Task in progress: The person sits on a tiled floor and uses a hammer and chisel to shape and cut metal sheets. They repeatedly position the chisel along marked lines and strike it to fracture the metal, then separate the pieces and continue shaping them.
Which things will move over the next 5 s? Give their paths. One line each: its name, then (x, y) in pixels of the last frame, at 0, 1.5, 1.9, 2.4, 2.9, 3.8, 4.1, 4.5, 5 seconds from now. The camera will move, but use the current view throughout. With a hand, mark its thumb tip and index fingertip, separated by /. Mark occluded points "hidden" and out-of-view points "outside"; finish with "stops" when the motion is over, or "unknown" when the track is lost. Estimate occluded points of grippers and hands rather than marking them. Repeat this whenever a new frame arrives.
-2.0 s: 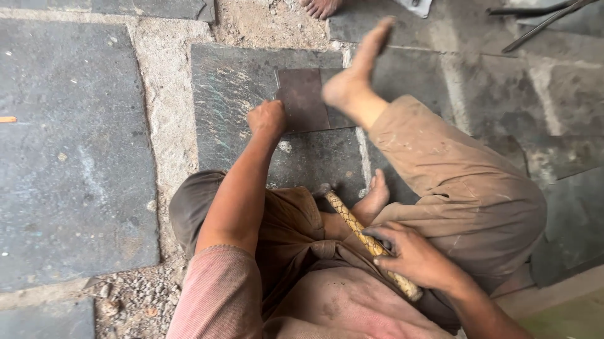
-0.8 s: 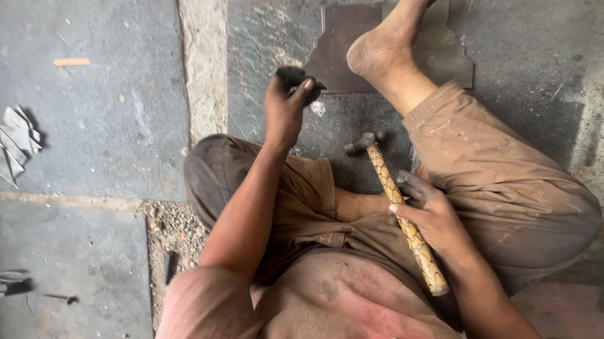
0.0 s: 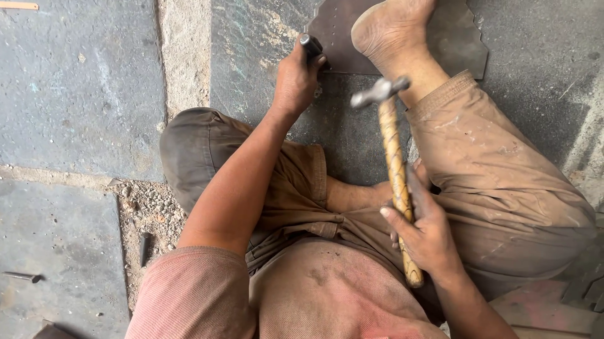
ball-peen hammer with yellow patterned handle: (395, 169) (414, 103) (442, 79) (405, 77) (412, 65) (407, 68) (395, 64) (412, 54) (404, 65)
short dark steel chisel: (311, 50) (319, 24) (320, 26) (336, 35) (320, 13) (334, 25) (322, 14) (319, 9) (336, 16)
left hand: (320, 55)/(313, 46) (327, 30)/(321, 18) (327, 33)/(322, 19) (332, 44)/(329, 22) (327, 20)/(322, 15) (335, 36)/(327, 17) (329, 21)/(325, 14) (328, 14)/(322, 9) (334, 26)/(328, 8)
right hand: (385, 213)/(404, 166) (402, 160)/(429, 119) (414, 155)/(449, 110) (406, 131)/(428, 88) (405, 128)/(431, 84) (398, 122)/(424, 77) (396, 122)/(419, 78) (403, 118)/(430, 72) (399, 116)/(420, 75)

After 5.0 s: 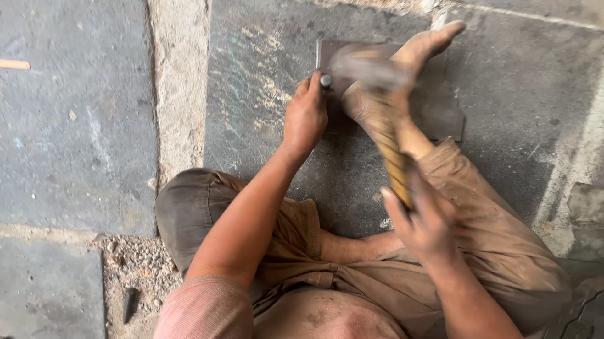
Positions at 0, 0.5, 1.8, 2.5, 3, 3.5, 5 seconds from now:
ball-peen hammer with yellow patterned handle: (390, 146) (397, 136) (392, 116) (384, 118) (396, 114) (449, 108) (547, 100)
short dark steel chisel: (325, 83) (310, 66) (308, 63) (324, 67) (308, 48) (308, 51) (313, 24)
left hand: (323, 91)/(317, 75) (318, 71)/(314, 69) (317, 67)/(312, 64) (325, 74)/(318, 65) (318, 55)/(312, 50) (318, 57)/(310, 55) (321, 30)/(314, 29)
right hand: (387, 191)/(405, 157) (392, 188)/(413, 153) (391, 173)/(412, 138) (388, 166)/(405, 134) (395, 166)/(416, 133) (420, 174)/(450, 139) (482, 159)/(481, 143)

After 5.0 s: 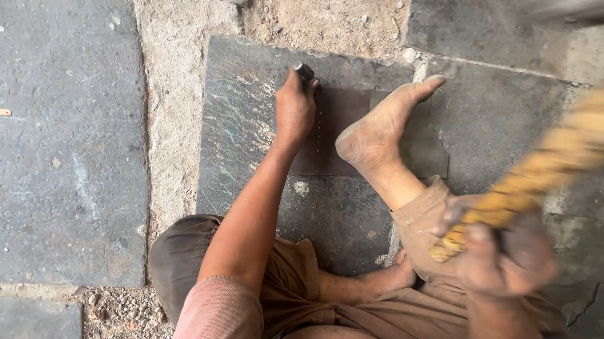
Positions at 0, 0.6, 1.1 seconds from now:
ball-peen hammer with yellow patterned handle: (533, 174) (389, 128) (363, 272)
short dark steel chisel: (305, 73) (329, 77) (256, 56)
left hand: (313, 78)/(306, 77) (321, 86)/(321, 67) (254, 38)/(258, 42)
right hand: (478, 223)/(476, 207) (395, 168)/(413, 137) (371, 297)/(374, 275)

